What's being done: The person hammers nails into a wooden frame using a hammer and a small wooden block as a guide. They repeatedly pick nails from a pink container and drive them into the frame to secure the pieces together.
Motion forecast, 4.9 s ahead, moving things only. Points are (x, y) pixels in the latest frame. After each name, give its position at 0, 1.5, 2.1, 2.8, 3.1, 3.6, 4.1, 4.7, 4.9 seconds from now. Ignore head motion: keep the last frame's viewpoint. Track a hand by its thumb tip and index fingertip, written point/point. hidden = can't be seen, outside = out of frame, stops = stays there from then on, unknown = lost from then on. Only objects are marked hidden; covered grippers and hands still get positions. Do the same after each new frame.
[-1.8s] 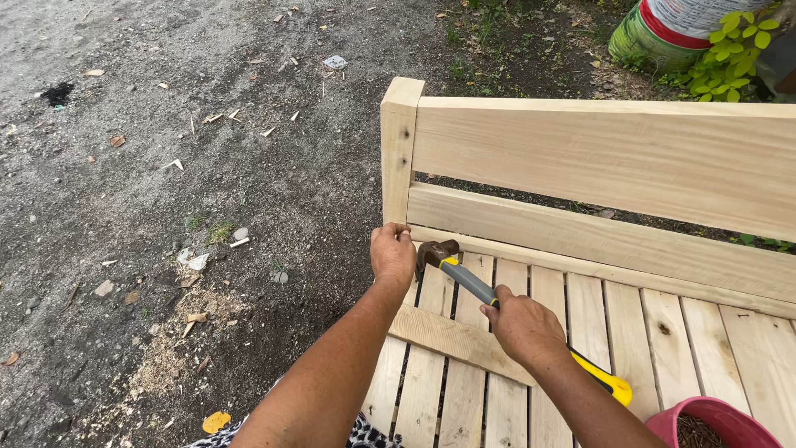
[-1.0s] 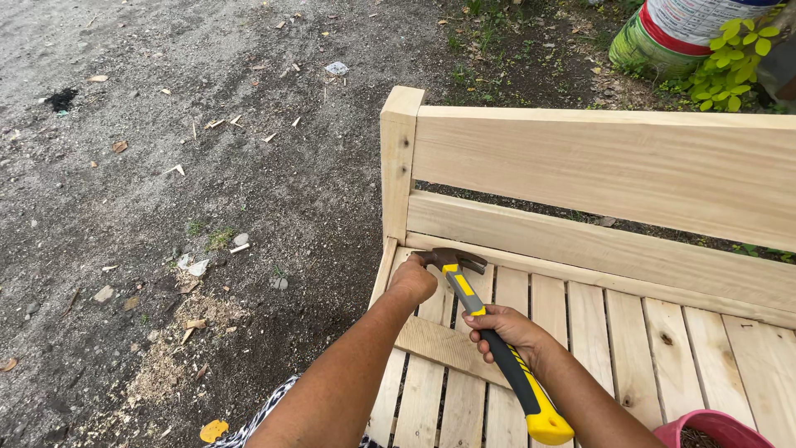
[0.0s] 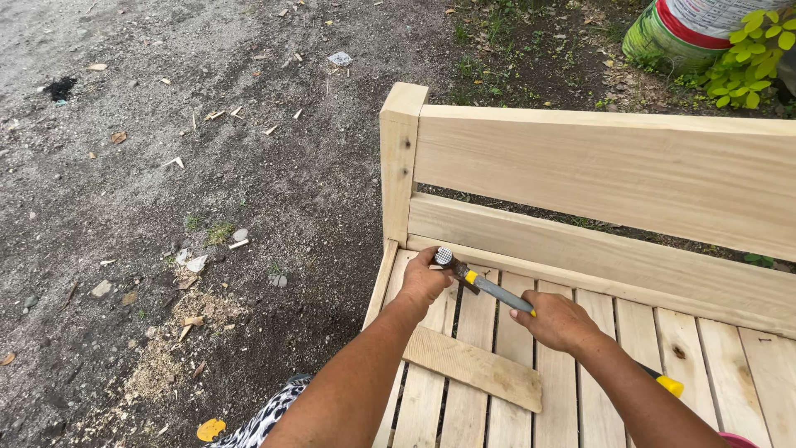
yellow and black claw hammer: (532, 311) (545, 302) (553, 272) (546, 287) (512, 301) (479, 323) (547, 332) (517, 337) (529, 336)
left hand: (450, 281)/(444, 248) (447, 276)/(438, 253) (446, 271)/(440, 251) (445, 268)/(446, 250) (439, 270)/(445, 253) (420, 275)/(424, 261) (431, 281)/(437, 270) (435, 278)/(439, 265) (433, 276)/(439, 263)
right hand: (514, 314)/(528, 319) (513, 303)/(534, 305) (547, 282)/(552, 276) (546, 298)/(548, 295) (523, 307)/(518, 305) (462, 332)/(469, 330) (544, 322)/(538, 332) (517, 321)/(519, 329) (522, 320)/(521, 330)

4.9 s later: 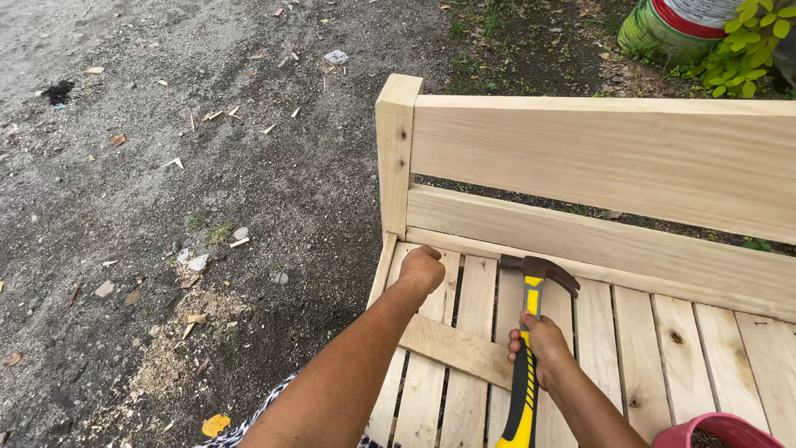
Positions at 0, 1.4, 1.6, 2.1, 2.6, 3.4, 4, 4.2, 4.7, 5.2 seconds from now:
yellow and black claw hammer: (529, 326) (580, 300) (573, 292) (571, 280) (563, 278) (554, 312) (550, 316) (550, 317) (594, 272) (616, 278)
small wooden block: (463, 351) (461, 320) (521, 251) (449, 303) (433, 307) (467, 253) (503, 267) (507, 272) (501, 271) (500, 271)
left hand: (433, 269)/(439, 257) (495, 343)/(525, 294) (525, 276)/(518, 212) (436, 269)/(399, 243) (465, 350)/(486, 303) (495, 267)/(470, 210) (516, 296)/(507, 234) (520, 299)/(508, 236) (515, 300)/(504, 244) (511, 302)/(504, 244)
right hand: (521, 310)/(520, 320) (553, 307)/(566, 306) (554, 307)/(563, 301) (555, 298)/(559, 288) (555, 296)/(561, 286) (532, 317)/(544, 322) (529, 317)/(539, 326) (527, 315)/(539, 326) (552, 266)/(568, 279) (571, 286)/(585, 295)

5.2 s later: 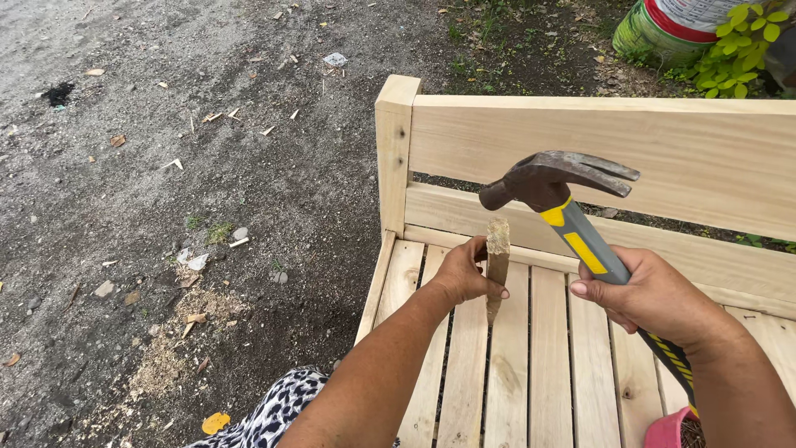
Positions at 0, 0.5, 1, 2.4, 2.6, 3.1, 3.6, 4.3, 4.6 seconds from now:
yellow and black claw hammer: (609, 274) (603, 291) (558, 319) (533, 291) (528, 308) (533, 302) (531, 308) (538, 301) (524, 310)
small wooden block: (496, 266) (507, 268) (478, 267) (473, 268) stops
left hand: (508, 300)/(501, 243) (536, 276)/(518, 227) (487, 267)/(484, 233) (476, 273)/(474, 233) (474, 272)/(471, 231) stops
right hand: (566, 282)/(579, 290) (565, 299)/(582, 308) (531, 319)/(543, 327) (508, 294)/(521, 296) (510, 312)/(523, 315) (511, 303)/(525, 308) (511, 314)/(526, 317) (513, 304)/(524, 304) (504, 314)/(520, 307)

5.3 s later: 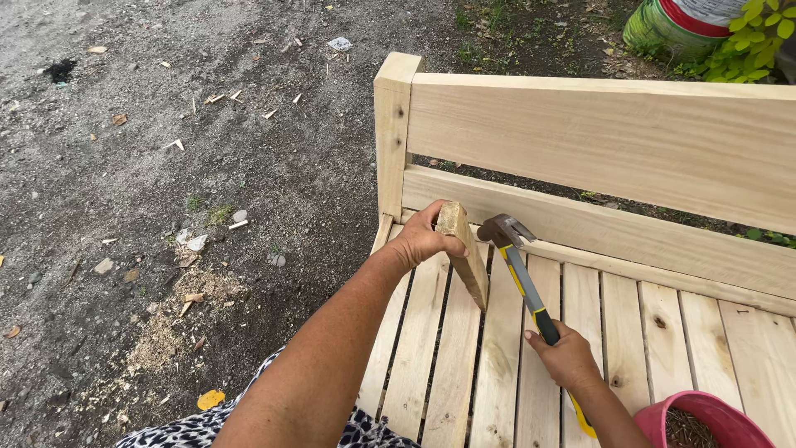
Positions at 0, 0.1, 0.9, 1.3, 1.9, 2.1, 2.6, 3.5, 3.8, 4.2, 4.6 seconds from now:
yellow and black claw hammer: (539, 312) (531, 311) (535, 298) (536, 311) (532, 301) (529, 311) (539, 298) (530, 306) (541, 292) (529, 299) (533, 311)
right hand: (525, 333)/(536, 337) (520, 335)/(536, 344) (521, 322)/(535, 332) (526, 334)/(540, 339) (519, 325)/(533, 339) (520, 338)/(537, 348) (520, 316)/(532, 329) (519, 331)/(536, 345) (522, 316)/(533, 328) (519, 325)/(536, 337) (524, 336)/(539, 345)

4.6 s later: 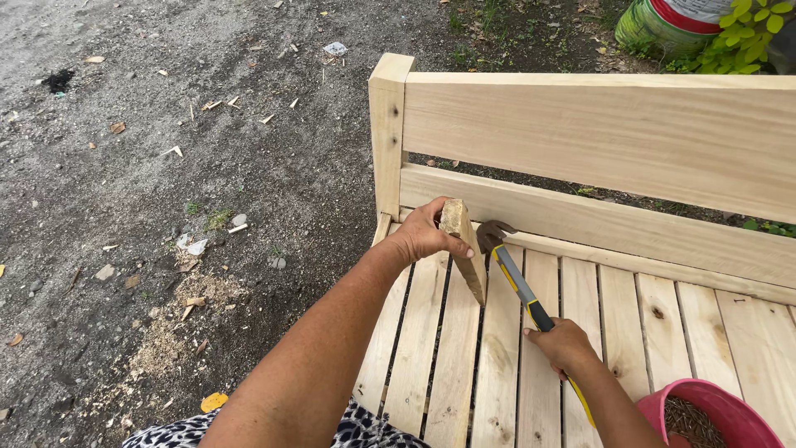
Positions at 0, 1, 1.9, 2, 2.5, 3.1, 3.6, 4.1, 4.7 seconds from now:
yellow and black claw hammer: (532, 305) (560, 334) (549, 338) stops
small wooden block: (464, 249) (475, 254) (477, 252) (479, 252) (483, 253) (483, 253) (494, 258) (508, 340) (492, 389)
pink container of nails: (704, 417) (704, 417) (704, 417) outside (680, 398) (674, 395) (672, 393) (679, 395) (679, 395)
left hand: (470, 257)/(466, 210) (488, 280)/(489, 226) (492, 275)/(492, 224) (494, 276)/(494, 224) (501, 276)/(498, 223) (500, 274)/(498, 224) (506, 290)/(500, 233) (486, 374)/(526, 333) (540, 276)/(537, 270)
right hand: (525, 331)/(540, 340) (535, 341)/(544, 361) (647, 399)/(672, 421) (645, 392)/(666, 401) (621, 351)/(623, 348) (624, 360)/(631, 354) (606, 354)/(617, 345) (637, 340)/(647, 343) (552, 283)/(550, 287)

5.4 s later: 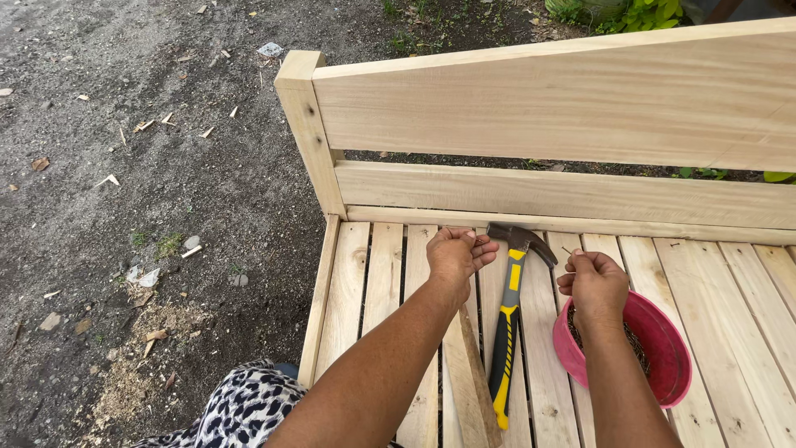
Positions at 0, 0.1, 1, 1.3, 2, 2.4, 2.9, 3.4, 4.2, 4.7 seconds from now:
yellow and black claw hammer: (509, 311) (509, 311) (523, 314) (514, 309) (534, 300) (526, 300) (516, 304) (520, 306) (507, 298) (505, 292)
small metal nail: (474, 234) (472, 234) (435, 250) (444, 252) (447, 258) (450, 244) (455, 245) (455, 249) hidden hidden
left hand: (470, 233)/(473, 233) (467, 234)/(469, 233) (436, 254)/(435, 253) (447, 254)/(444, 253) (452, 257)/(450, 256) (454, 243)/(452, 241) (454, 246)/(453, 244) (457, 249)/(455, 248) (445, 263)/(450, 261) (438, 281)/(443, 265)
right hand: (575, 253)/(570, 258) (588, 262)/(585, 270) (507, 312)/(510, 309) (497, 317)/(508, 311) (517, 307)/(537, 310) (508, 311)/(523, 314) (498, 316)/(514, 319) (502, 315)/(520, 324) (488, 307)/(508, 317) (486, 297)/(507, 306)

